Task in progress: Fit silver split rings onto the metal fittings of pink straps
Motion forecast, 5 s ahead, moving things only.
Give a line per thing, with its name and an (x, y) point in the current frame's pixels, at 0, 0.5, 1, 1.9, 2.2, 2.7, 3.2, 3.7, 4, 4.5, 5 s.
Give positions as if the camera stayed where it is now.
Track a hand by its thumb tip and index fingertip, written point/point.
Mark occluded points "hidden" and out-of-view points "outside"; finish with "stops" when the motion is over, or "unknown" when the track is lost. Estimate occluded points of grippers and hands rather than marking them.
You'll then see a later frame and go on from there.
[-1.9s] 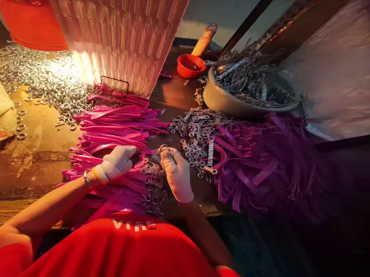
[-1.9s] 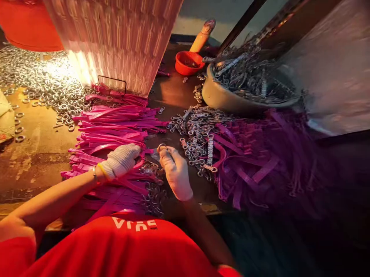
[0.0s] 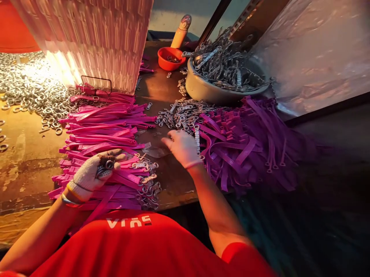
pink strap: hidden hidden hidden hidden (111, 153) (114, 159) (111, 173) (98, 211) (101, 199) (79, 198) (105, 209)
handful of silver split rings: (105, 169) (109, 181) hidden hidden hidden hidden hidden hidden hidden hidden hidden
silver split ring: (109, 164) (116, 175) (116, 181) (118, 180) (127, 148) (135, 153) (144, 158) hidden hidden hidden (121, 177)
left hand: (114, 158)/(121, 151) (120, 169)/(126, 158) unknown
right hand: (162, 142)/(166, 140) (163, 139)/(158, 138) (120, 183)/(109, 174) (120, 183)/(123, 190) (125, 152)/(125, 155) (121, 174)/(126, 175) (140, 161)/(132, 161) (106, 224)/(106, 231) (105, 234)/(108, 240) (102, 222)/(87, 214) (127, 180)/(124, 176)

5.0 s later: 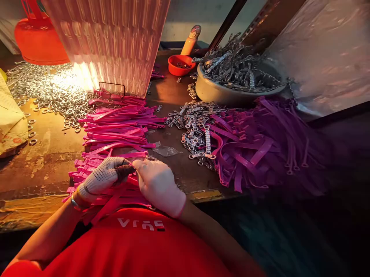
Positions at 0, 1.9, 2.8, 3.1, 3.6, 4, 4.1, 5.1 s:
pink strap: (119, 192) (124, 161) hidden hidden hidden hidden hidden hidden
pink strap: hidden hidden hidden hidden (114, 149) (110, 151) (109, 149) (125, 184)
handful of silver split rings: hidden (110, 155) (124, 177) (121, 178) (117, 179) hidden hidden hidden
left hand: (134, 165)/(126, 178) (123, 149)/(127, 145) (131, 160)/(136, 157) (126, 159)/(127, 169) (128, 159)/(127, 169) (122, 162)/(124, 163) (122, 163)/(127, 163) (118, 164)/(116, 175)
right hand: (138, 170)/(135, 167) (166, 140)/(166, 142) (132, 163)/(130, 152) (134, 160)/(132, 153) (131, 167)/(132, 173) (129, 155)/(134, 157) (127, 150)/(132, 154) (129, 166)/(126, 168)

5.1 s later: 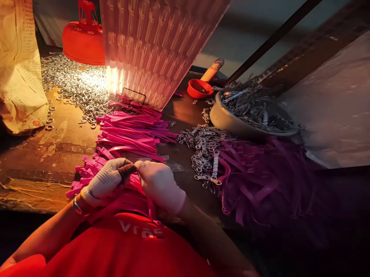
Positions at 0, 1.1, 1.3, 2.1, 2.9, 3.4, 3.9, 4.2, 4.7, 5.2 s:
pink strap: (138, 187) (134, 190) (133, 171) hidden hidden hidden hidden hidden hidden hidden
pink strap: hidden hidden hidden (135, 150) (135, 150) (132, 149) (131, 189) (133, 194) (133, 196) (132, 197)
handful of silver split rings: hidden hidden hidden hidden (133, 193) (132, 182) hidden hidden hidden hidden
left hand: (134, 166)/(129, 176) (139, 175)/(138, 181) (113, 169)/(117, 163) (148, 160)/(146, 160) (152, 174)/(145, 183) (146, 167)/(149, 168) unknown
right hand: (141, 171)/(138, 172) (147, 175)/(154, 175) (155, 183)/(163, 179) (175, 146)/(172, 145) (151, 183)/(147, 181) (159, 157)/(156, 161) (153, 231)/(152, 238) (135, 172)/(132, 174) (144, 173)/(141, 172) (145, 176)/(141, 164)

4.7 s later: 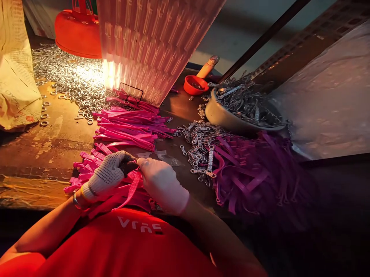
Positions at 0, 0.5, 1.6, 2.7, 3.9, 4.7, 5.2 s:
pink strap: (132, 191) (131, 192) (128, 181) hidden hidden hidden hidden
pink strap: hidden hidden hidden (128, 143) (130, 139) (137, 149) (137, 152)
silver metal clasp: hidden hidden (183, 145) (147, 168) (160, 155) hidden hidden
left hand: (137, 162)/(134, 166) (141, 167)/(138, 174) unknown
right hand: (143, 167)/(140, 167) (144, 170)/(140, 158) (181, 150)/(182, 149) (147, 168)/(143, 167) (160, 158)/(155, 153) (148, 169)/(144, 168) (146, 163)/(140, 159)

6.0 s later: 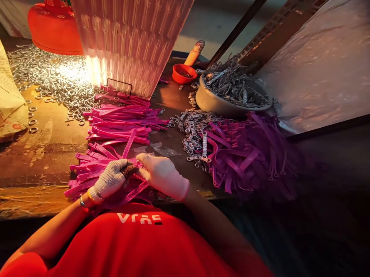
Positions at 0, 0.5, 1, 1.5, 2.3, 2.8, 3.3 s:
pink strap: (127, 150) (129, 151) (132, 159) hidden hidden hidden hidden
handful of silver split rings: hidden hidden (98, 164) (125, 173) hidden hidden hidden
silver metal clasp: hidden hidden hidden (182, 144) (139, 157) (143, 159) (143, 166)
left hand: (138, 168)/(132, 176) (137, 172)/(137, 176) (113, 151)/(116, 146) (140, 163)/(141, 154) (136, 165)/(134, 149) (139, 160)/(134, 149) (142, 160)/(139, 154)
right hand: (140, 171)/(139, 161) (139, 172)/(140, 171) (175, 144)/(179, 146) (184, 144)/(181, 144) (140, 165)/(134, 157) (144, 162)/(141, 150) (142, 167)/(141, 171)

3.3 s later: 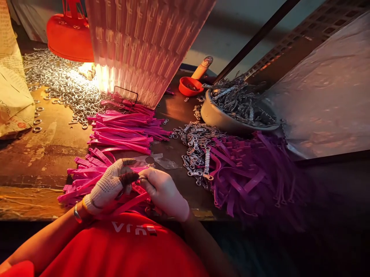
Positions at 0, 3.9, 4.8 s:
pink strap: hidden (133, 180) (131, 167)
right hand: (140, 179)/(138, 182) (134, 174)/(137, 162) (177, 142)/(174, 143)

